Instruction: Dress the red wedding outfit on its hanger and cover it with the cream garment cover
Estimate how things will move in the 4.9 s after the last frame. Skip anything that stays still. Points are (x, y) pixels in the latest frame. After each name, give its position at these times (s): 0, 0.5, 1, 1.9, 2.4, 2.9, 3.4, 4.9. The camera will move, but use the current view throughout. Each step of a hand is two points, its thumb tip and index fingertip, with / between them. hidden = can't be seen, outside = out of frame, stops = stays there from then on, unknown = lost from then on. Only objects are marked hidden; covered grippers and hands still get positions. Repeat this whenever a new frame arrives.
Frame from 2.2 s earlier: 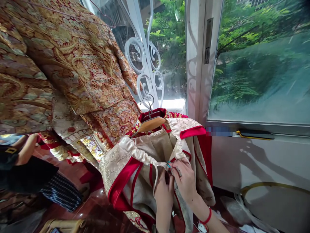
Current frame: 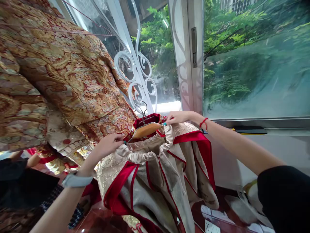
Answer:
cream garment with red trim: (155, 178) (153, 178) (157, 180) (186, 199) (148, 215) (172, 184) (165, 159) (160, 167)
wooden hanger: (146, 130) (151, 133) (159, 165) (172, 218) (169, 175) (166, 141) (151, 125) (150, 129)
left hand: (124, 144)/(120, 147) (105, 140)/(108, 146) (125, 166)/(127, 173) (154, 206)/(160, 191) unknown
right hand: (164, 125)/(175, 122) (172, 115)/(175, 122) (177, 142)/(180, 152) (187, 147)/(195, 159) (185, 196)/(182, 192) (180, 138)/(172, 138) (160, 123)/(156, 125) (138, 109)/(131, 106)

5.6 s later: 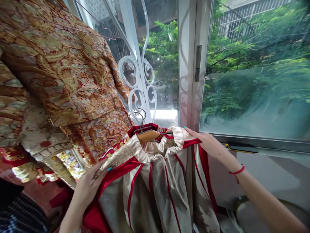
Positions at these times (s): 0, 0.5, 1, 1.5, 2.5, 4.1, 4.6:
cream garment with red trim: (155, 181) (154, 191) (151, 187) (154, 191) (149, 191) (143, 203) (127, 220)
left hand: (107, 168)/(108, 161) (100, 172)/(102, 178) (92, 183)/(98, 176) (112, 168)/(107, 167) (110, 135)/(108, 140) (75, 196)/(80, 190) (63, 203)/(49, 203)
right hand: (199, 141)/(186, 128) (203, 155)/(197, 132) (197, 148)/(189, 128) (164, 154)/(154, 144) (115, 145)/(114, 145) (113, 157)/(129, 159) (101, 151)/(100, 157)

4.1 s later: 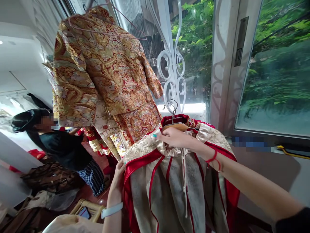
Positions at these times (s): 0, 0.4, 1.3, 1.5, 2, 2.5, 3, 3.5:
cream garment with red trim: (177, 178) (166, 185) (184, 166) (183, 162) (184, 158) (188, 159) (185, 165) (184, 171)
wooden hanger: (175, 127) (175, 127) (166, 129) (167, 128) (165, 127) (170, 126) (174, 126) (174, 126)
left hand: (128, 161)/(129, 159) (123, 163)/(116, 162) (193, 129)/(193, 129) (189, 128)/(190, 131) (191, 127)/(192, 131) (192, 126)/(197, 120) (195, 146)/(201, 143) (123, 171)/(120, 162)
right hand: (153, 137)/(165, 141) (146, 131)/(146, 136) (220, 132)/(215, 133) (223, 133)/(217, 136) (207, 122)/(204, 128) (211, 134)/(204, 123) (225, 142)/(221, 129) (177, 152)/(173, 144)

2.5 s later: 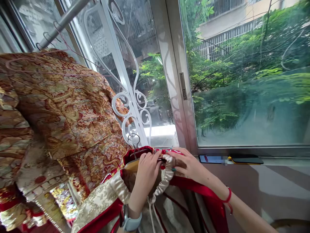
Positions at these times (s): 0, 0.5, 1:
cream garment with red trim: (155, 207) (155, 216) (151, 229)
left hand: (158, 161)/(162, 153) (163, 184)/(169, 177) outside
right hand: (175, 167)/(168, 155) (190, 171)/(185, 157) (139, 204)/(135, 192)

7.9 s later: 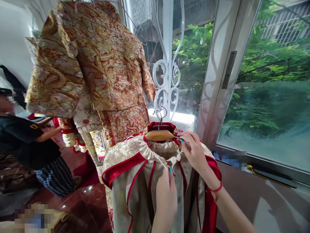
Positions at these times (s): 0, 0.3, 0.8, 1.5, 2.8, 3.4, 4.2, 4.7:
cream garment with red trim: (157, 181) (157, 185) (161, 190) (162, 194) (163, 195) (161, 191) (163, 196) (163, 194)
left hand: (173, 169)/(175, 171) (168, 183)/(168, 169) (171, 195)/(177, 199) (158, 187)/(160, 171) (101, 160)/(98, 164) (79, 207)/(75, 211) (165, 164)/(159, 172) (154, 158)/(146, 167)
right hand: (184, 143)/(178, 139) (173, 172)/(161, 172) (161, 170)/(152, 170) (171, 166)/(167, 174) (181, 167)/(178, 168) (189, 156)/(188, 155) (183, 165)/(179, 171) (188, 160)/(183, 162)

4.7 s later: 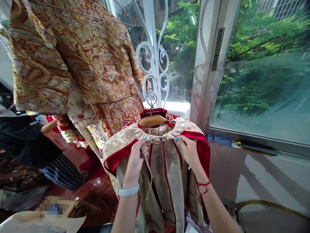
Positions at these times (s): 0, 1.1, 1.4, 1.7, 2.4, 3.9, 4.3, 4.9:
left hand: (147, 141)/(141, 149) (157, 138)/(163, 134) (155, 134)/(160, 134) (141, 139)/(150, 136) (148, 140)/(149, 142) unknown
right hand: (178, 139)/(174, 141) (160, 135)/(160, 139) (166, 131)/(163, 135) (179, 129)/(176, 131) (179, 129)/(179, 132) (196, 135)/(193, 124) (202, 125)/(193, 122) (195, 134)/(193, 119)

